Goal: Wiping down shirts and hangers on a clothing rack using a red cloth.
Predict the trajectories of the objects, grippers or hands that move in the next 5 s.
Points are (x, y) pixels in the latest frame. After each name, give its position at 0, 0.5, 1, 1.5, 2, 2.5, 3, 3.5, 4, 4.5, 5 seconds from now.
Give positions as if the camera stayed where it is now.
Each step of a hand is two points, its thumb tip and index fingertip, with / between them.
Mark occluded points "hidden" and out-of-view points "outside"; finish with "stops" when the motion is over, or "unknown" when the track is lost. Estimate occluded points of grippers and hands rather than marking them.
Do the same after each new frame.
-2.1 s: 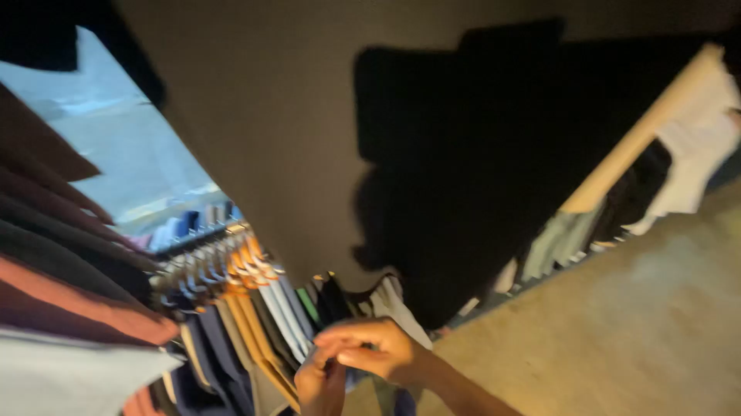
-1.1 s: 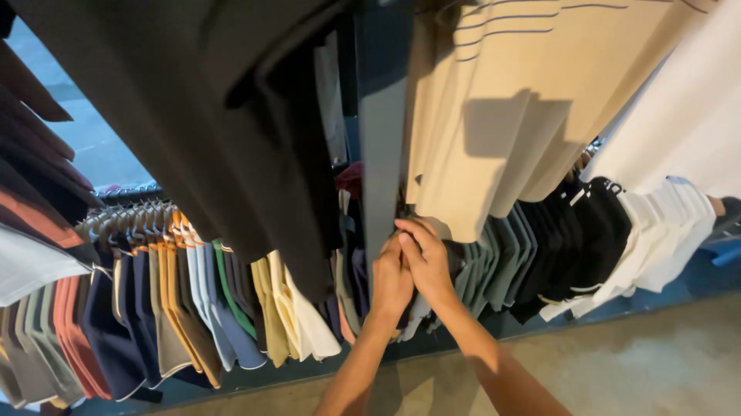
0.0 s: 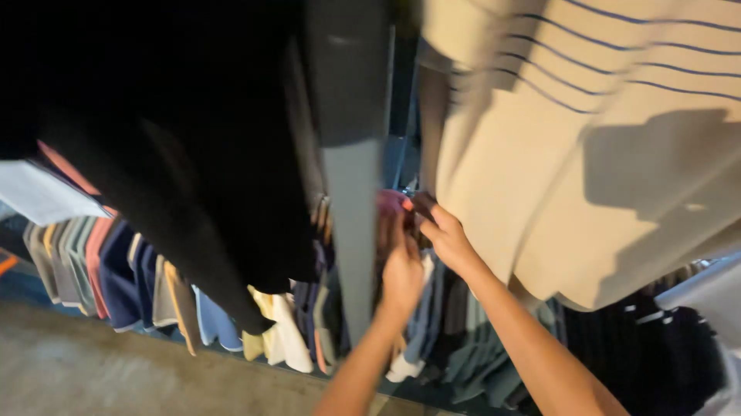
red cloth: (390, 206) (364, 207) (378, 228) (369, 246) (419, 252) (371, 255) (387, 236) (397, 234) (395, 246) hidden hidden
navy polo shirt on a dark hanger: hidden hidden hidden hidden (410, 308) (383, 305) (386, 304) (390, 322) (384, 317) (393, 319) (400, 331)
beige shirt with navy stripes: (585, 150) (571, 129) (558, 110) (539, 106) (547, 128) (566, 126) (569, 136) (557, 138) (557, 134) (512, 136) (512, 136)
left hand: (407, 236)/(402, 212) (362, 201)/(376, 209) (364, 222)/(376, 230) (365, 251)/(358, 243) (416, 235)/(401, 222) (368, 256)/(350, 257) (399, 249)/(386, 245) (406, 252)/(393, 233) (399, 263)/(391, 244) (407, 264)/(396, 255) (407, 254)/(405, 258)
right hand: (415, 219)/(412, 197) (427, 198)/(425, 173) (437, 178)/(433, 155) (446, 174)/(440, 151) (447, 180)/(444, 158) (442, 194)/(440, 166) (426, 215)/(426, 185) (422, 237)/(421, 211) (421, 237)/(420, 210) (408, 280)/(419, 287) (403, 291)/(408, 292)

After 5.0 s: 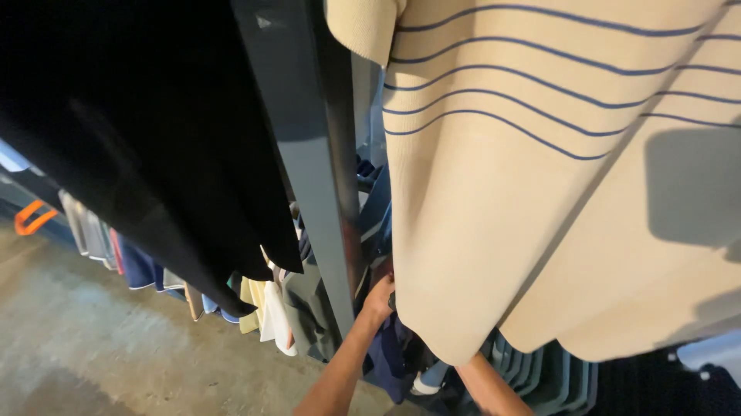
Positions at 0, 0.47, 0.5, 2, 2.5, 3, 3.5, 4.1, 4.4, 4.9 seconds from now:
red cloth: hidden hidden hidden (351, 404) outside outside outside (284, 415) outside outside
navy polo shirt on a dark hanger: (391, 356) (406, 377) (406, 379) outside outside outside outside outside outside outside
left hand: (414, 281)/(412, 282) (411, 301)/(403, 289) (409, 305)/(399, 292) outside/(356, 413) outside/(376, 411) outside outside (288, 409)/(287, 391) outside outside
right hand: (405, 313)/(410, 316) (405, 332)/(406, 326) (405, 334)/(406, 327) outside outside outside outside outside outside outside

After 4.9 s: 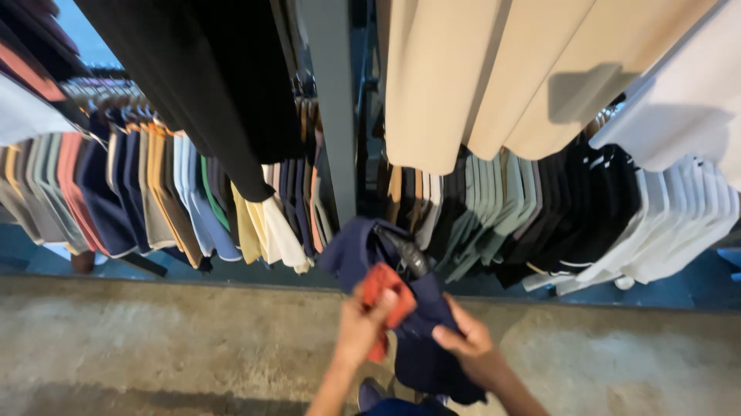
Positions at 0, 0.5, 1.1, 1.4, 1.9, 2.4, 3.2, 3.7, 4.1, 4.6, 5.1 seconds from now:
red cloth: (386, 300) (393, 293) (379, 294) (365, 292) (359, 198) (367, 130) (396, 149) (387, 138) (391, 164) (362, 225) (418, 242)
navy polo shirt on a dark hanger: (415, 312) (403, 288) (390, 265) (404, 300) (407, 216) (391, 147) (411, 215) stops
tan polo shirt on a wooden hanger: (394, 194) (394, 194) (394, 194) (394, 194) (394, 194) (394, 194) (394, 194) (411, 188) (413, 239) (417, 259) (431, 298)
beige shirt with navy stripes: (509, 64) (509, 64) (509, 64) (509, 64) outside outside outside outside (533, 45) stops
left hand: (392, 294)/(389, 283) (419, 296)/(407, 288) (408, 310)/(391, 302) (390, 299)/(371, 284) (379, 214)/(361, 219) (384, 143)/(366, 141) (408, 150)/(396, 149) (410, 121)/(408, 123) (411, 160)/(399, 160) (358, 218)/(360, 210) (417, 254)/(422, 229)
right hand: (438, 331)/(443, 295) (410, 332)/(426, 294) (376, 264)/(393, 219) (367, 226)/(358, 221) (381, 110)/(394, 79) (421, 80)/(430, 34) (430, 86)/(431, 40) (420, 118)/(419, 86) (406, 188)/(409, 171) (427, 242)/(422, 221) (443, 294)/(428, 277)

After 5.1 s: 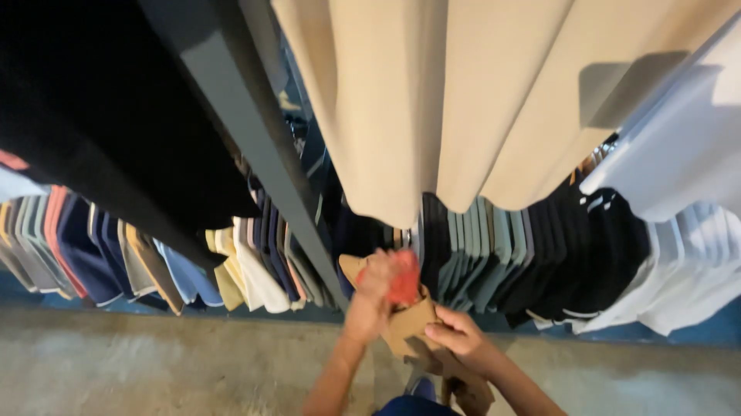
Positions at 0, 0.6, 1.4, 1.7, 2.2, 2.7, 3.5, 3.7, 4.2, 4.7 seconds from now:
red cloth: (396, 277) (379, 260) (398, 362) (401, 309) (401, 304) (412, 312) (381, 306) (392, 302) (393, 332) (404, 293)
tan polo shirt on a wooden hanger: (415, 333) (448, 359) (442, 376) (426, 360) (407, 359) (408, 358) (409, 375) (409, 376) (421, 379) (414, 380)
left hand: (395, 291)/(401, 264) (380, 273)/(380, 277) (411, 358)/(419, 344) (415, 315)/(437, 307) (420, 308)/(415, 310) (406, 322)/(419, 300) (386, 315)/(391, 278) (400, 320)/(399, 293) (381, 326)/(412, 321) (403, 285)/(404, 289)
right hand: (425, 329)/(412, 310) (477, 354)/(468, 338) (484, 393)/(462, 378) (437, 386)/(420, 364) (422, 365)/(412, 327) (406, 333)/(402, 332) (402, 337)/(391, 298) (407, 334)/(392, 326) (420, 341)/(409, 323) (413, 359)/(400, 320)

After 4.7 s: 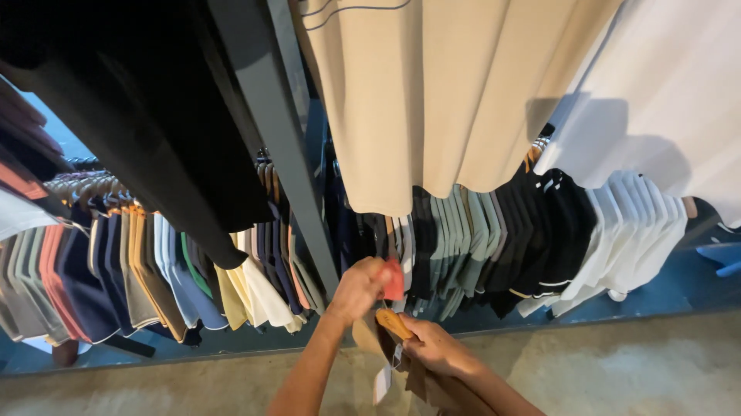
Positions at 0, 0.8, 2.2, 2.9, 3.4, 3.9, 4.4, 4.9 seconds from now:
red cloth: (390, 281) (376, 296) (361, 279) (330, 189) (323, 178) (327, 182) (360, 209) (414, 269)
tan polo shirt on a wooden hanger: (411, 364) (407, 354) (376, 297) (347, 222) (334, 216) (351, 236) stops
black polo shirt on a wooden hanger: hidden (364, 239) (364, 239) (364, 239) (364, 239) (349, 247) (388, 266) (407, 292)
beige shirt with navy stripes: (446, 87) (446, 87) (446, 87) outside outside outside (469, 32) (469, 32)
left hand: (388, 270)/(390, 280) (375, 313)/(380, 300) (376, 299)/(366, 292) (343, 199)/(333, 195) (329, 176)/(324, 183) (339, 188)/(329, 182) (376, 217)/(362, 209) (441, 275)/(417, 268)
right hand: (407, 343)/(391, 311) (412, 343)/(398, 310) (372, 257)/(370, 259) (335, 122)/(331, 119) (330, 107)/(336, 108) (329, 124)/(338, 122) (367, 202)/(373, 188) (422, 253)/(423, 244)

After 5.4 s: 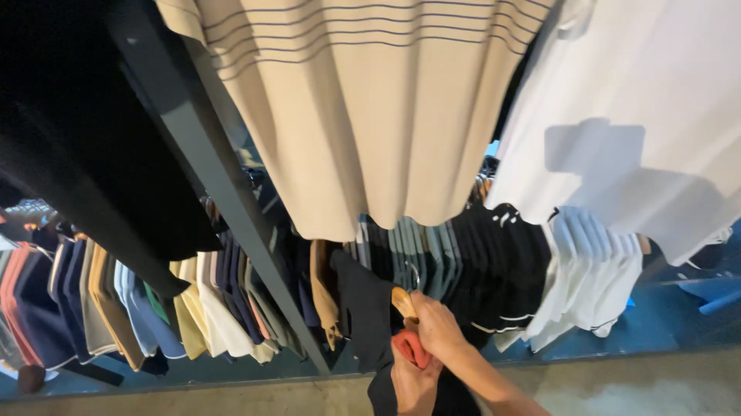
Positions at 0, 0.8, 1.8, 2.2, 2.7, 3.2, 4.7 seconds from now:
red cloth: (410, 348) (365, 294) (411, 364) (405, 343) (439, 344) (424, 300) (404, 314)
black polo shirt on a wooden hanger: (388, 341) (458, 358) (473, 358) (478, 368) (459, 368) (449, 362) (436, 371)
left hand: (443, 352)/(415, 354) (357, 304)/(359, 296) (427, 370)/(425, 354) (416, 326)/(417, 333) (460, 358)/(445, 342) (423, 316)/(434, 302) (404, 311)/(402, 316)
right hand: (409, 321)/(414, 307) (464, 310)/(464, 291) (452, 296)/(457, 285) (453, 294)/(459, 293) (444, 295)/(452, 297) (443, 324)/(421, 303) (461, 333)/(441, 298)

